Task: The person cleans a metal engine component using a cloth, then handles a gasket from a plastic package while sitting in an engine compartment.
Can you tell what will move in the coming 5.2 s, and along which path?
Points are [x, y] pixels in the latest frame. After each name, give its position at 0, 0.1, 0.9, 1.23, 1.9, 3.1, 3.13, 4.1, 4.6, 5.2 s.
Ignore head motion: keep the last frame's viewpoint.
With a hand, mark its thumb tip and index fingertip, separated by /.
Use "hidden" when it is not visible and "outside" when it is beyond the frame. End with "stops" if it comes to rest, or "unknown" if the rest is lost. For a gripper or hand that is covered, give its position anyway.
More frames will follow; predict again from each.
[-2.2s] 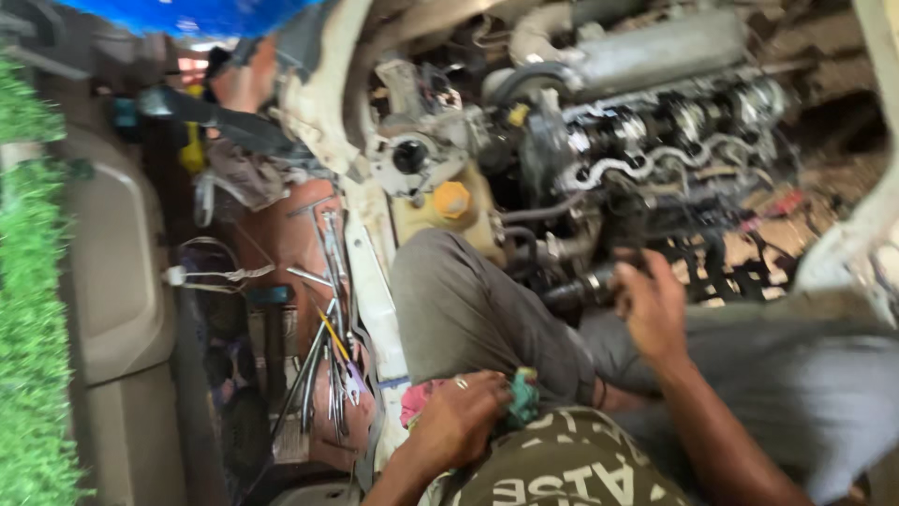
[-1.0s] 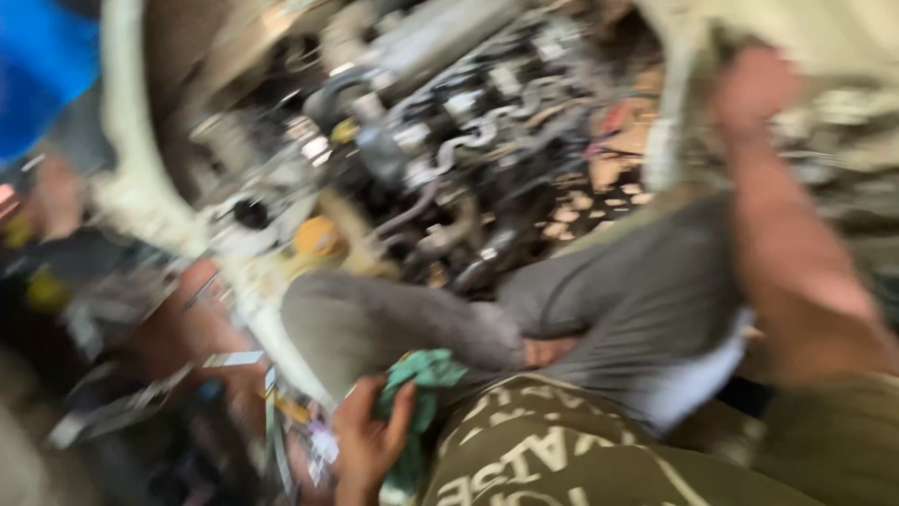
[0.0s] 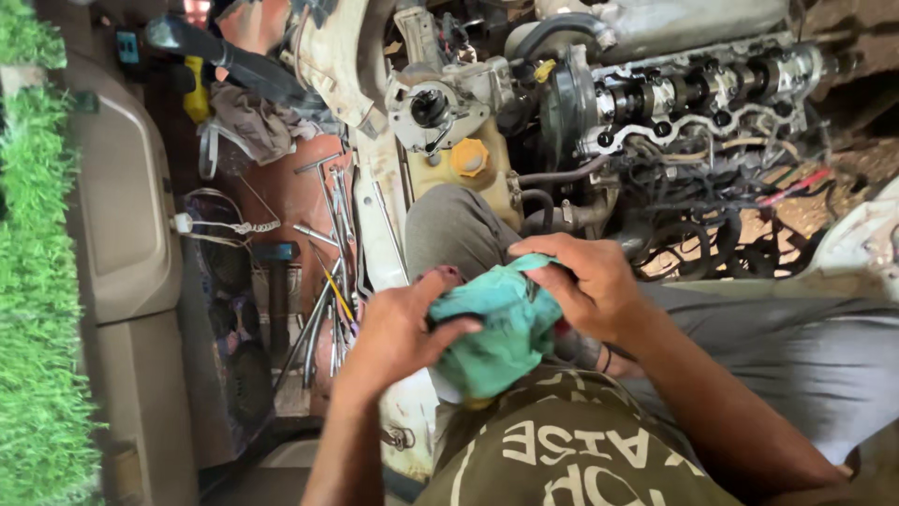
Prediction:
green and pink cloth: [497, 326] [486, 318] [489, 333] [535, 309] [549, 278] [561, 169] [561, 166] [576, 192] [566, 190] [574, 190]
cast metal engine housing with round bore: [444, 105] [444, 105] [444, 105] [448, 88] [444, 86] [533, 90] [533, 90] [517, 99] stops
left hand: [478, 323]/[453, 286] [452, 329]/[435, 289] [437, 44]/[426, 60] [423, 63]/[419, 54] [403, 68]/[399, 63] [462, 96]/[507, 88] [465, 95]/[508, 86] [447, 119]/[490, 90] [441, 123]/[490, 97] [448, 128]/[489, 98]
right hand: [537, 268]/[525, 253] [547, 273]/[548, 261] [532, 330]/[521, 294] [593, 293]/[585, 271] [601, 261]/[589, 238] [577, 116]/[581, 109] [575, 117]/[580, 111] [574, 157]/[573, 130] [576, 163]/[578, 142] [580, 165]/[586, 139]

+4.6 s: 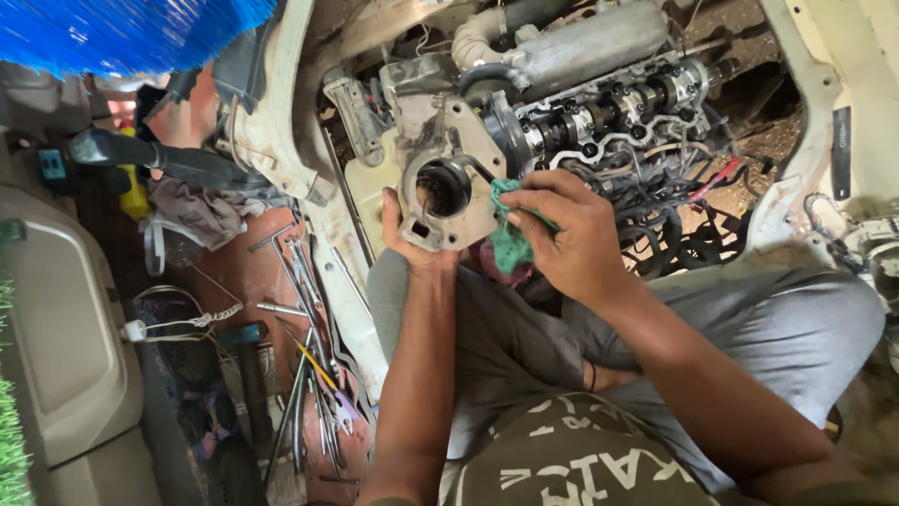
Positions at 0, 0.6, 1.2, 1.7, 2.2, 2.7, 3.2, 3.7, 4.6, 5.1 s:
green and pink cloth: [508, 242] [516, 239] [519, 251] [551, 226] [554, 227] [522, 243] [524, 249] [533, 246] [530, 247] [558, 222]
cast metal engine housing with round bore: [442, 163] [448, 166] [470, 169] [446, 168] [451, 171] [462, 167] [471, 172] [474, 176] [479, 171] [481, 167]
left hand: [382, 192]/[422, 159] [388, 197]/[421, 161] [408, 185]/[432, 163] [386, 191]/[415, 161] [389, 193]/[421, 162] [400, 193]/[439, 162] [408, 198]/[434, 169] [409, 201]/[436, 165] [416, 200]/[440, 167] [416, 184]/[439, 161]
right hand: [511, 215]/[508, 196] [516, 215]/[515, 192] [527, 203]/[529, 192] [574, 196]/[576, 170] [576, 207]/[577, 172] [526, 208]/[538, 183] [524, 214]/[522, 194] [540, 224]/[535, 201] [536, 221]/[532, 201] [595, 191]/[581, 167]

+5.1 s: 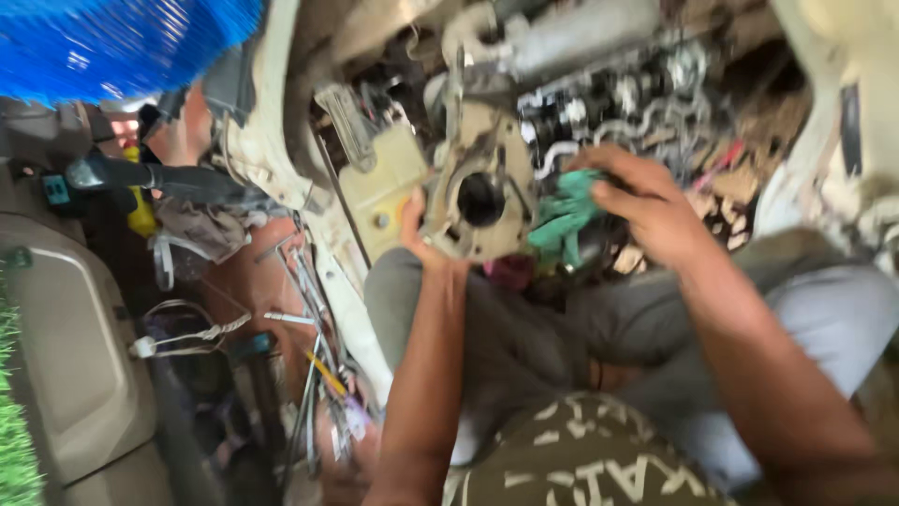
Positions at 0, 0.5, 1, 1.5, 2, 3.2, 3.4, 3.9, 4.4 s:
green and pink cloth: [556, 225] [533, 268] [526, 271] [531, 274] [526, 264] [526, 274] [534, 266] [495, 272] [514, 300]
cast metal engine housing with round bore: [478, 174] [478, 177] [465, 190] [472, 184] [468, 183] [472, 185] [461, 182] [463, 174] [455, 170]
left hand: [414, 196]/[436, 172] [417, 206]/[446, 179] [401, 214]/[431, 185] [407, 211]/[437, 179] [404, 213]/[431, 179] [408, 203]/[438, 181] [398, 206]/[428, 178] stops
right hand: [592, 192]/[575, 169] [534, 238]/[528, 214] [517, 214]/[513, 199] [515, 210]/[517, 196] [524, 230]/[517, 205] [518, 211]/[514, 196] [533, 228]/[527, 209] [497, 250]/[504, 230] [522, 282]/[518, 255]

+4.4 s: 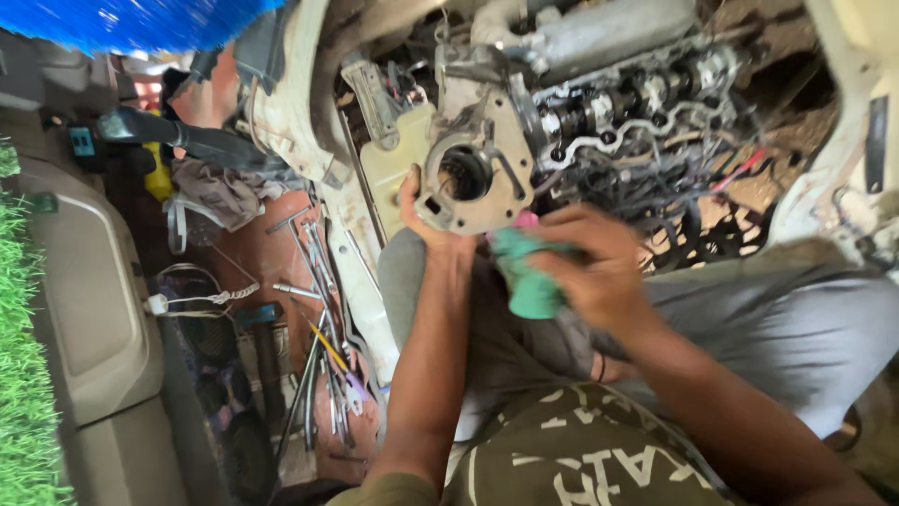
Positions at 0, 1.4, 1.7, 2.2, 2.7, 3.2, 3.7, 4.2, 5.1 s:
green and pink cloth: [528, 274] [510, 359] stops
cast metal engine housing with round bore: [475, 149] [405, 228] [432, 227] [521, 179] [527, 142] [529, 144] [520, 149] [524, 149] [521, 169]
left hand: [411, 176]/[442, 147] [340, 223]/[375, 209] [360, 198]/[388, 186] [427, 92]/[505, 92] [414, 89]/[502, 69] [418, 92]/[490, 81] [413, 96]/[489, 83] [411, 100]/[484, 87] [416, 107]/[489, 100]
right hand: [533, 262]/[533, 235] [435, 400]/[430, 394] [484, 264]/[478, 249] [541, 231]/[549, 229] [542, 227]/[550, 207] [508, 233]/[555, 196] [511, 238]/[547, 198] [516, 233]/[549, 205] [506, 249]/[546, 207]

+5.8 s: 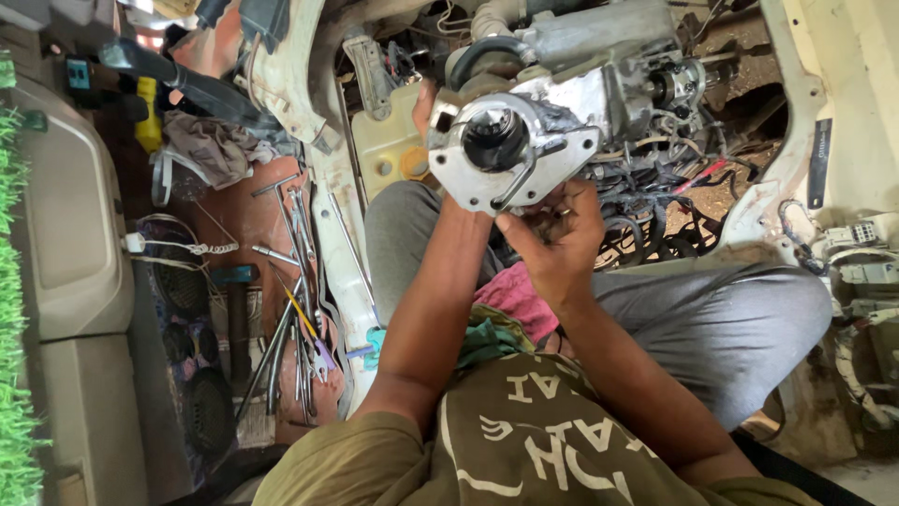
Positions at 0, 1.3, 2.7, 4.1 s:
cast metal engine housing with round bore: [523, 138] [505, 149] [473, 149] [485, 145]
left hand: [422, 83]/[486, 82] [420, 140]/[458, 127] [392, 134]/[452, 108] [402, 132]/[450, 118]
right hand: [506, 215]/[543, 184] [435, 188]/[443, 181] [445, 189]/[441, 166] [482, 255]/[468, 230]

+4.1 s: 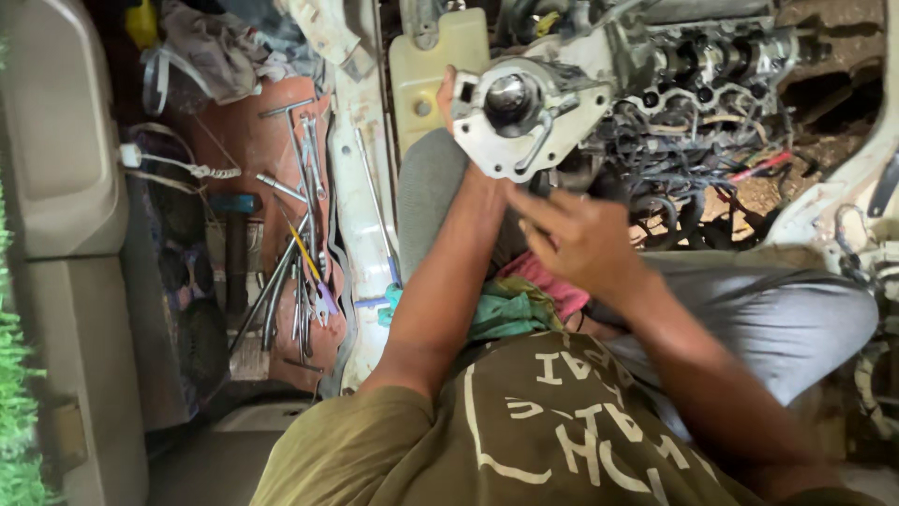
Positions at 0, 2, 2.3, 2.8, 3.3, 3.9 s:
cast metal engine housing with round bore: [537, 101] [525, 108] [506, 101] [508, 104] [503, 108] [443, 156]
flat black scraper blade: hidden outside [666, 123] [639, 95] [672, 211] [673, 195]
left hand: [445, 73]/[504, 64] [450, 64]/[520, 59] [457, 63]/[529, 59] [455, 72]/[524, 66] [455, 68]/[528, 59] [353, 144]/[419, 117]
right hand: [525, 225]/[515, 196] [891, 196]/outside [624, 161]/[622, 150] [576, 115]/[572, 120] [629, 227]/[639, 208] [654, 203]/[659, 200]

